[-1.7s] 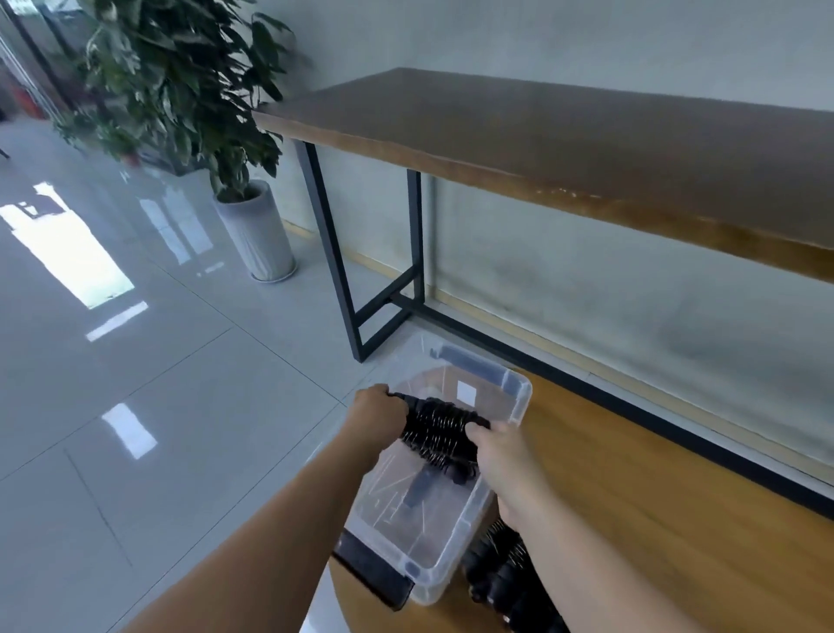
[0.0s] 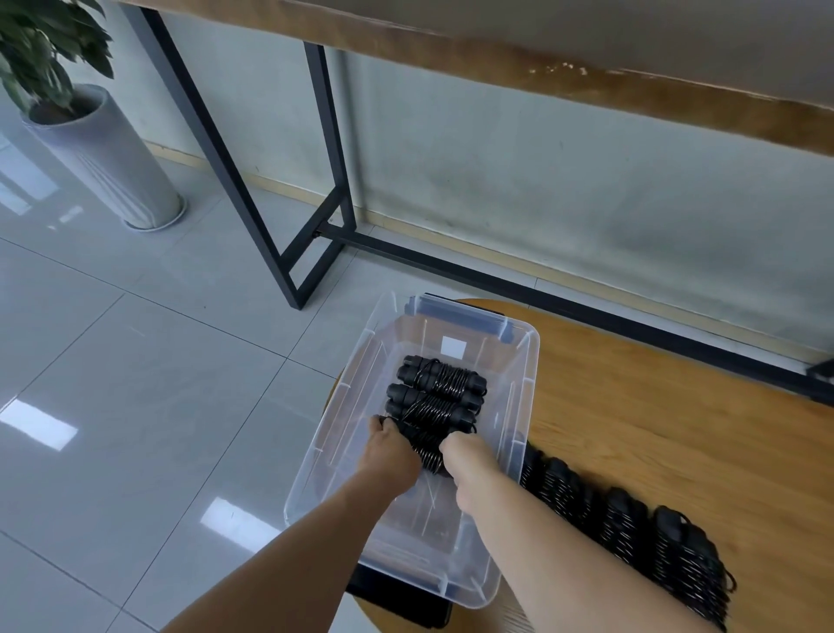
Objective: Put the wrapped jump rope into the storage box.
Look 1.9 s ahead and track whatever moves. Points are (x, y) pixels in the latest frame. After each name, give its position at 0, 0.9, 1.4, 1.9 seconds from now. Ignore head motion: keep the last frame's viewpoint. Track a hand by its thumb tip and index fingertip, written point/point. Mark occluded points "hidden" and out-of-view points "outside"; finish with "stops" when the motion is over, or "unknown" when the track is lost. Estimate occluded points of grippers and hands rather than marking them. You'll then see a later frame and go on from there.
left hand: (397, 450)/(397, 443) (661, 441)/(658, 460) (673, 601)/(622, 593) outside
right hand: (455, 449)/(451, 443) (716, 413)/(701, 432) (707, 508)/(685, 495) (689, 523)/(667, 505)

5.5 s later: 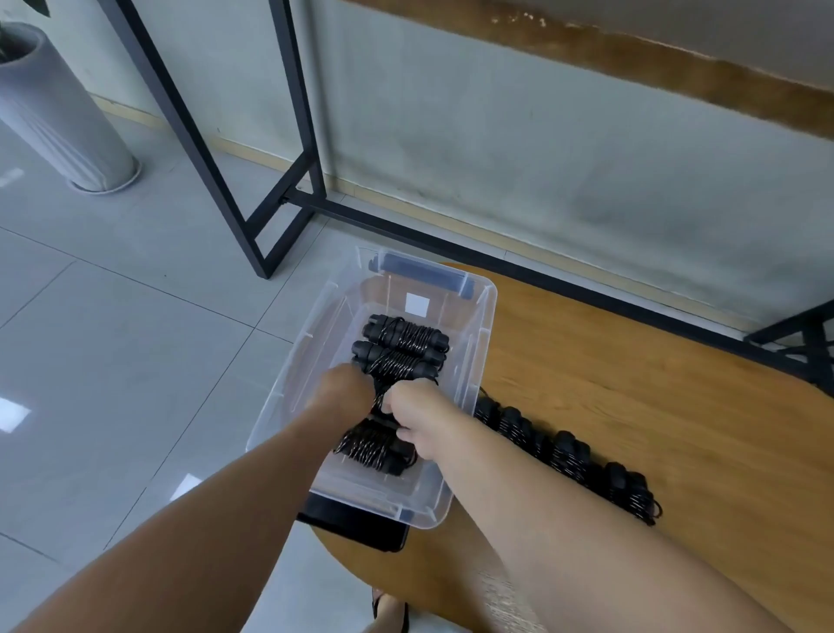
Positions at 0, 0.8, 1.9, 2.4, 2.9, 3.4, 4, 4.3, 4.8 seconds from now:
black wrapped jump rope: (566, 486) (566, 486) (578, 475) (610, 438) (444, 311) (412, 310) (411, 320) stops
left hand: (359, 378)/(358, 391) (567, 452)/(570, 455) (571, 510)/(531, 513) (599, 439)/(571, 430) (397, 309)/(386, 282) (379, 312)/(374, 286) (384, 330)/(380, 296) (382, 336)/(379, 299) (401, 290)/(408, 300)
right hand: (393, 394)/(397, 394) (602, 407)/(594, 420) (589, 439)/(576, 433) (635, 399)/(617, 416) (485, 330)/(478, 312) (435, 334)/(438, 326) (432, 332)/(434, 334) (431, 329)/(431, 332) (435, 297)/(432, 291)

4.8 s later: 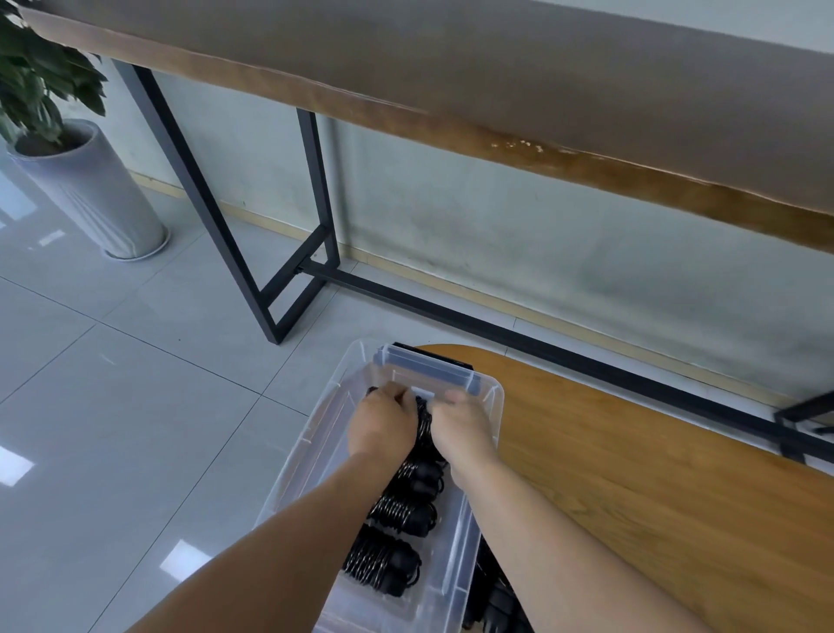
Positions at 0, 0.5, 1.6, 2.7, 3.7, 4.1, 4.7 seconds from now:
black wrapped jump rope: outside outside outside (575, 523) (401, 456) stops
left hand: (403, 391)/(411, 400) (539, 432)/(544, 471) outside (539, 517)/(507, 507) (366, 440)/(363, 432) (370, 467)/(372, 442) (366, 463)/(366, 426)
right hand: (437, 401)/(435, 391) (597, 414)/(581, 434) (660, 602)/(643, 575) (610, 494)/(618, 509) unknown

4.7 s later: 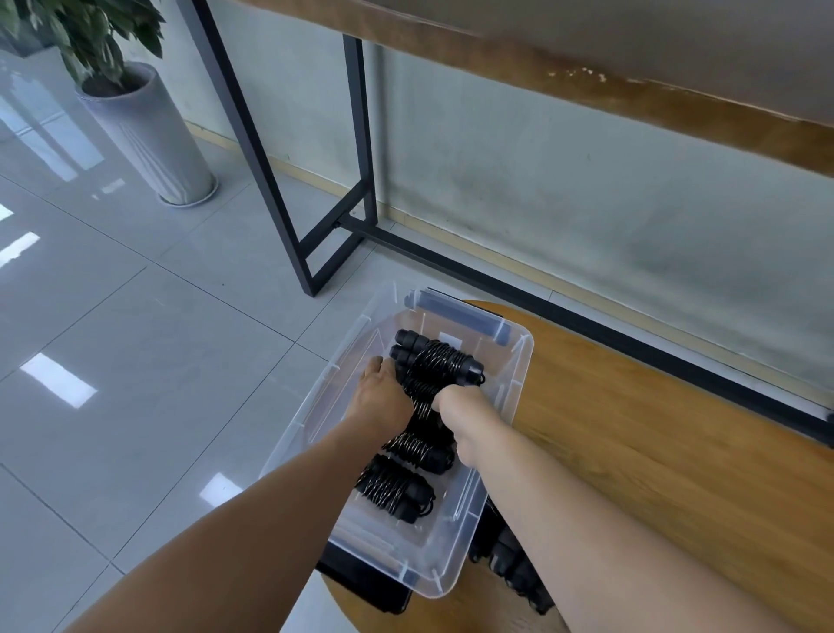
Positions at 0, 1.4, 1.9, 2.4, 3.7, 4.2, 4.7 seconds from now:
black wrapped jump rope: outside outside outside (702, 628) (410, 452) (404, 452) (398, 449)
left hand: (389, 396)/(392, 363) (665, 628)/(670, 625) unknown
right hand: (445, 406)/(452, 402) (715, 561)/(702, 566) (704, 597)/(667, 560) (719, 585)/(688, 554) (447, 460)/(464, 441) (427, 465)/(427, 462) (419, 461)/(420, 454)

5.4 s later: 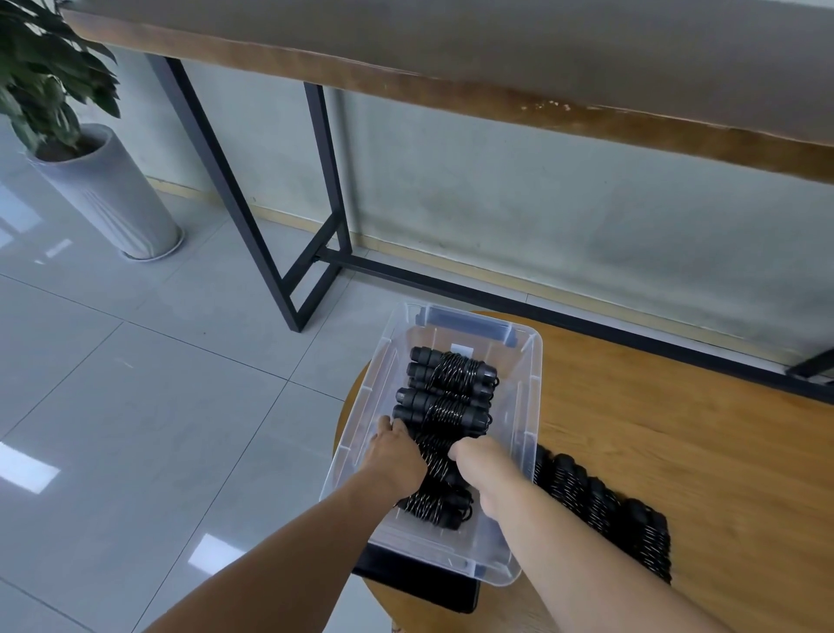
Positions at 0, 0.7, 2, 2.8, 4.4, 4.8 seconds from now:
black wrapped jump rope: (560, 503) (560, 503) (560, 503) (586, 493) (429, 499) (426, 504)
left hand: (407, 453)/(396, 431) (425, 412)/(430, 404) (570, 524)/(529, 524) (588, 530)/(605, 538) (392, 458)/(390, 462) (387, 484)/(383, 490)
right hand: (462, 460)/(459, 454) (467, 431)/(471, 426) (599, 453)/(578, 445) (609, 465)/(578, 439) (457, 513)/(455, 503) (449, 521)/(442, 506)

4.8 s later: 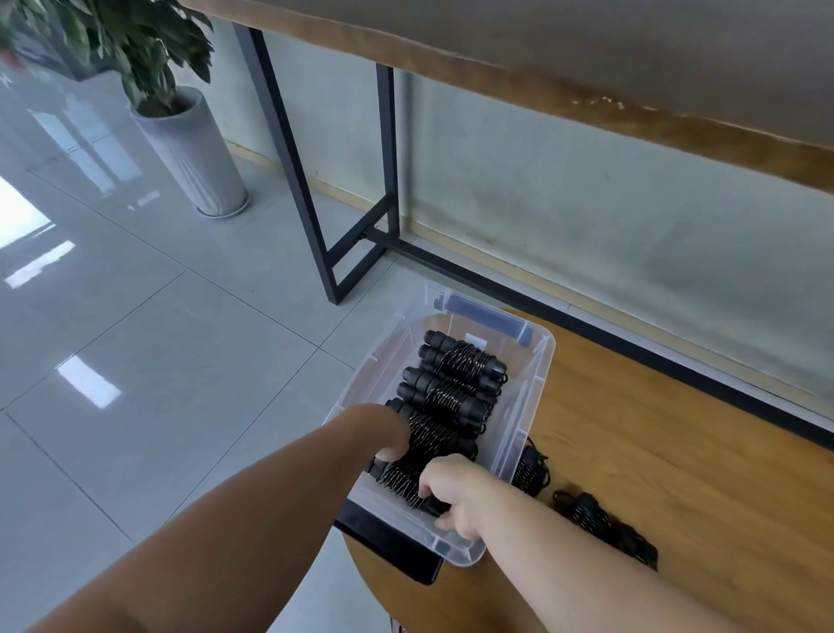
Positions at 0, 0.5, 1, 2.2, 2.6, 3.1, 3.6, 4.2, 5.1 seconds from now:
black wrapped jump rope: (623, 586) (623, 586) (623, 586) (623, 586) (624, 591) (690, 547) (623, 423) (470, 347) (467, 347)
left hand: (375, 449)/(372, 455) (378, 445)/(377, 450) (483, 387)/(481, 391) (600, 611)/(591, 591) unknown
right hand: (425, 496)/(423, 481) (428, 486)/(450, 470) (528, 394)/(519, 396) (654, 532)/(633, 520) (662, 560)/(629, 522) (737, 531)/(705, 501) (678, 452)/(662, 441) (497, 371)/(503, 362) (488, 370)/(498, 362)

